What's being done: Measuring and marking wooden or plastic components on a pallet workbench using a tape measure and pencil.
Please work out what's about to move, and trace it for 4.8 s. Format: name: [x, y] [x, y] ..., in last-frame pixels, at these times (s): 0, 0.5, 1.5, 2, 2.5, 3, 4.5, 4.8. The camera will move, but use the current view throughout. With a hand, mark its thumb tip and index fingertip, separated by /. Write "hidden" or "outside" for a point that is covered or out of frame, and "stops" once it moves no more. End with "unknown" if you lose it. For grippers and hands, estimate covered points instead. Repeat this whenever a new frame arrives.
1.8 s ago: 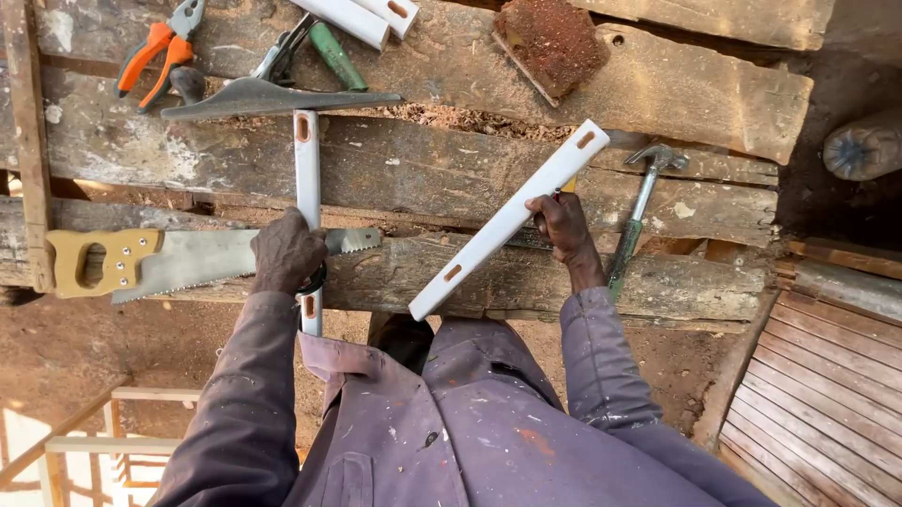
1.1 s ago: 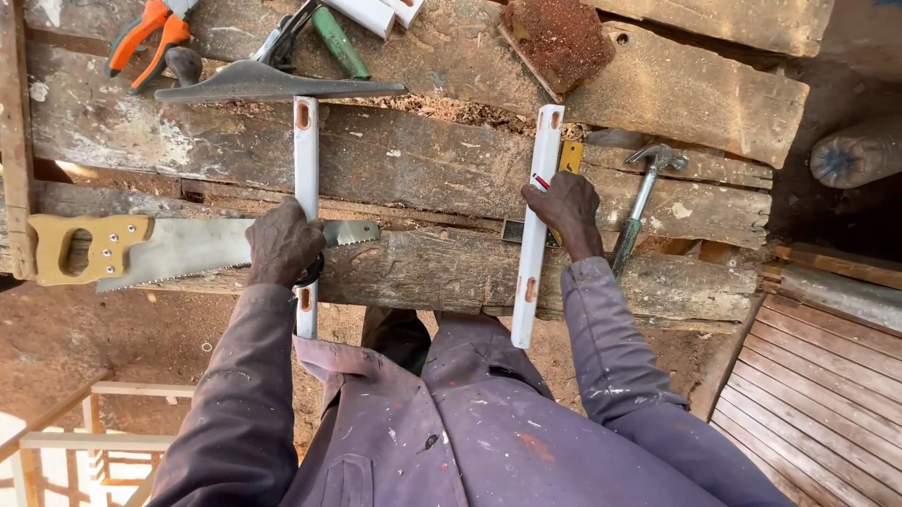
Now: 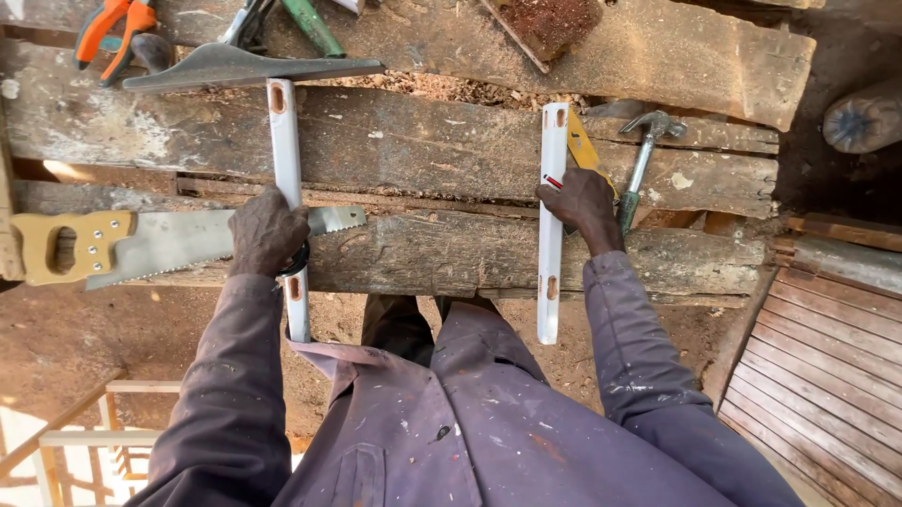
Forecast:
white slotted wooden bar: [551, 223] [530, 221] stops
black-cased tape measure: [296, 258] [303, 258] [297, 281] [406, 338] [263, 250] [268, 208] [250, 152] [249, 148]
red pencil: [552, 182] [537, 178] [554, 209] [459, 276] [595, 177] [560, 168] [551, 137] [550, 143]
left hand: [305, 207]/[281, 211] [316, 211]/[291, 213] [344, 225]/[272, 193] [464, 318]/[453, 241] [308, 222]/[307, 214] [303, 161]/[298, 172] [303, 119]/[292, 133] [298, 122]/[270, 128]
right hand: [536, 190]/[561, 194] [518, 188]/[544, 192] [523, 205]/[532, 214] [419, 303]/[418, 296] [562, 166]/[560, 174] [548, 158]/[550, 166] [523, 123]/[562, 103] [528, 128]/[559, 104]

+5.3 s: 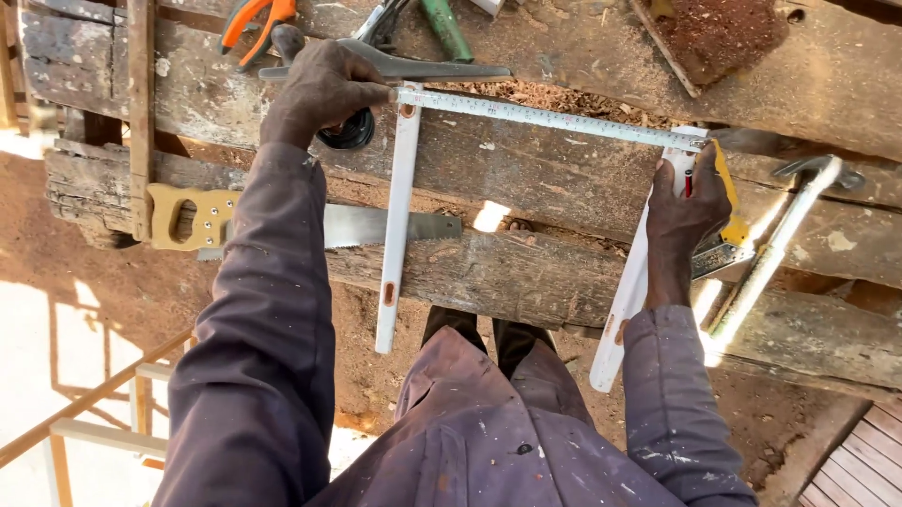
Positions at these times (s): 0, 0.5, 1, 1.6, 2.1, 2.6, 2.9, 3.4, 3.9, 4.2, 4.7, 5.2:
white slotted wooden bar: [397, 220] [397, 220] [397, 220] [406, 226] [420, 223] [424, 219] [424, 219] [424, 219] [424, 219] [423, 219] [433, 217] [435, 215]
black-cased tape measure: [347, 128] [354, 135] [370, 182] [402, 202] [410, 198] [393, 168] [371, 139] [381, 146] [402, 222] [418, 233] stops
left hand: [394, 95]/[384, 96] [383, 97]/[391, 91] [421, 156]/[379, 140] [425, 172]/[404, 161] [441, 162]/[415, 154] [460, 148]/[427, 138] [425, 101]/[405, 104] [425, 102]/[420, 98] [445, 186]/[409, 184] [436, 192]/[416, 193] [449, 191]/[422, 194] [476, 201]/[430, 189]

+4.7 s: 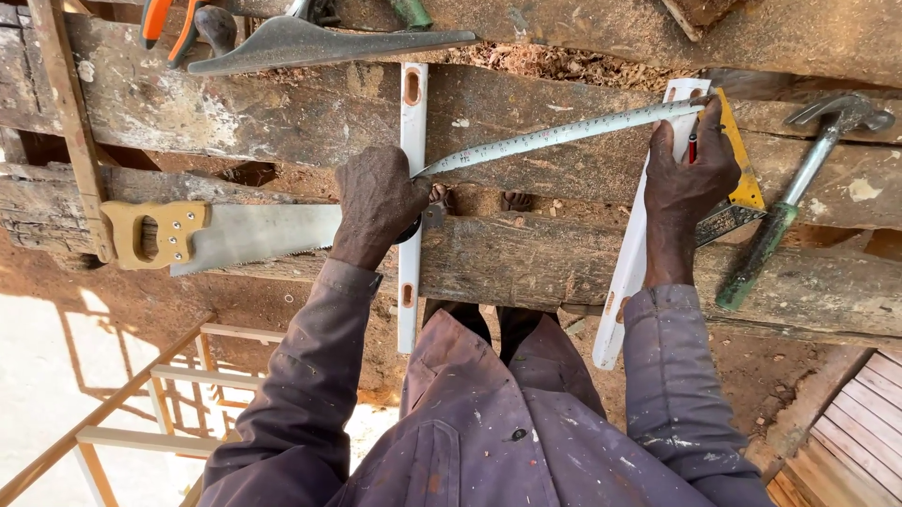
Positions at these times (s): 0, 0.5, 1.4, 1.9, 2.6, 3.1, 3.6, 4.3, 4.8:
black-cased tape measure: [407, 228] [400, 230] [353, 138] [358, 134] [362, 152] [397, 185] stops
left hand: [423, 179]/[395, 185] [453, 189]/[400, 181] [390, 79]/[387, 79] [384, 77]/[358, 97] [424, 118]/[376, 113] [427, 141]/[392, 142] [410, 147]/[393, 140] [416, 148]/[390, 137] [411, 144]/[385, 138]

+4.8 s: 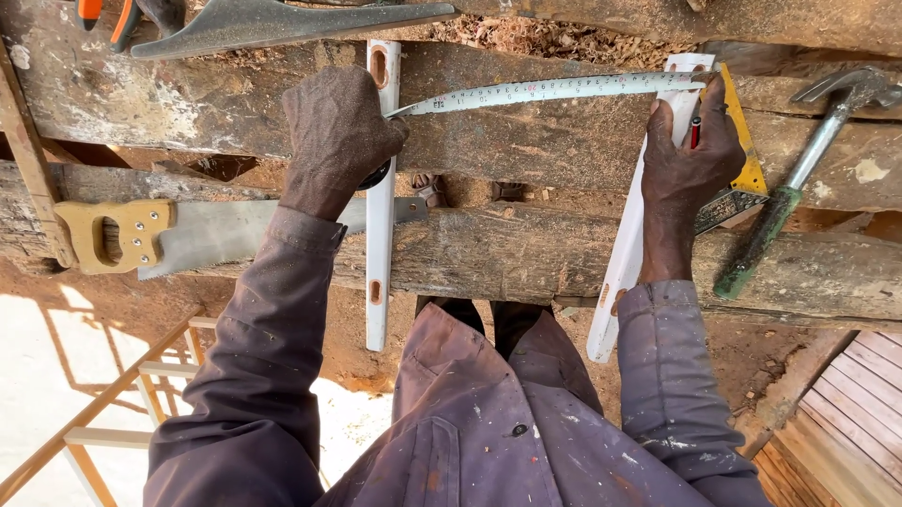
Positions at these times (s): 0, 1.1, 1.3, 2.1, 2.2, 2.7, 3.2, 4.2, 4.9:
black-cased tape measure: [372, 173] [291, 131] [298, 109] [320, 128] [328, 145] [363, 162] [365, 163] [298, 118] [302, 118]
left hand: [389, 133]/[359, 128] [354, 101]/[339, 90] [344, 56]/[342, 48] [379, 71]/[341, 77] [398, 103]/[345, 75] [394, 115]/[348, 115] [399, 113]/[353, 109] [347, 68]/[335, 66] [334, 62]/[336, 80]

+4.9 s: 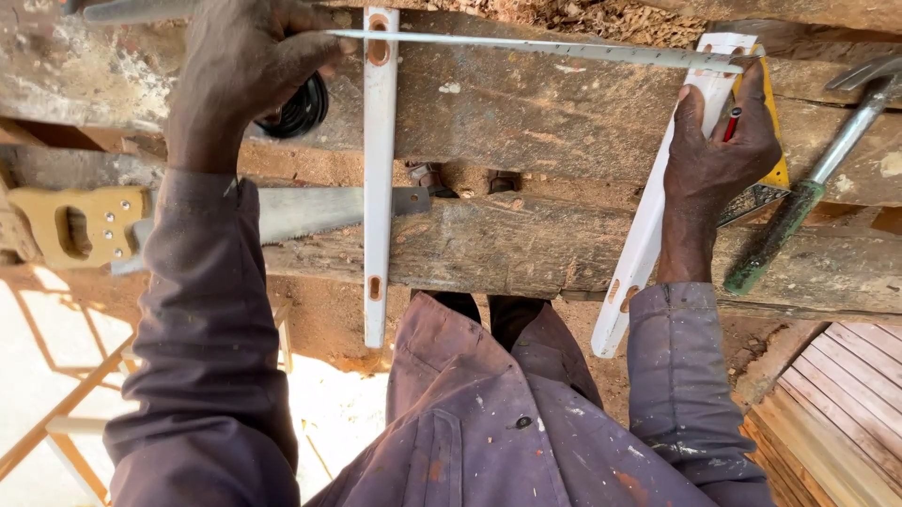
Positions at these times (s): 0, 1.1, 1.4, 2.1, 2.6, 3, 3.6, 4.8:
black-cased tape measure: [293, 107] [376, 218] [379, 218] [375, 214] [297, 153] [257, 123] [276, 105] [321, 107]
left hand: [329, 44]/[331, 64] [400, 155]/[360, 168] [407, 154]/[365, 161] [416, 156]/[361, 161] [367, 118]/[339, 104] [320, 54]/[302, 56] [352, 69]/[333, 78] [350, 21]/[311, 63]
right hand: [694, 85]/[756, 70] [695, 91]/[759, 74] [694, 93]/[758, 74] [694, 91]/[760, 74] [691, 93]/[757, 72] [695, 97]/[783, 69] [692, 93]/[797, 64] [699, 96]/[768, 67]

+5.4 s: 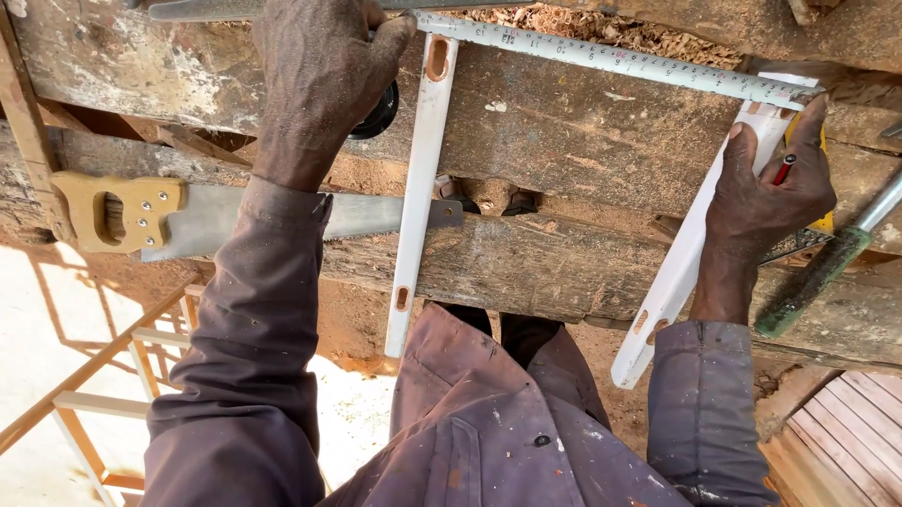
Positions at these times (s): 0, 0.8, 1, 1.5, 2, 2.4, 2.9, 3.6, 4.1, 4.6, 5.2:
black-cased tape measure: [371, 110] [370, 111] [365, 123] [370, 207] [364, 352] [363, 399] [343, 425] [338, 436] [335, 420] [336, 411] [329, 368]
red pencil: [784, 170] [781, 168] [787, 166] [782, 159] [775, 158] [773, 159] [791, 184] [752, 390] [691, 396] [679, 380] [647, 338]
left hand: [395, 24]/[369, 44] [400, 24]/[353, 59] [416, 33]/[356, 78] [411, 139]/[398, 168] [390, 303]/[389, 315] [389, 347]/[385, 363] [370, 372]/[372, 382] [382, 404]/[371, 404] [388, 399]/[375, 392] [387, 383]/[374, 373] [381, 351]/[369, 344]
right hand: [748, 123]/[824, 109] [749, 126]/[824, 105] [745, 129]/[840, 109] [749, 123]/[838, 117] [746, 128]/[822, 130] [742, 131]/[812, 134] [761, 146]/[816, 154] [727, 368]/[728, 358] [658, 384]/[677, 369] [641, 371]/[691, 354] [630, 338]/[663, 330]

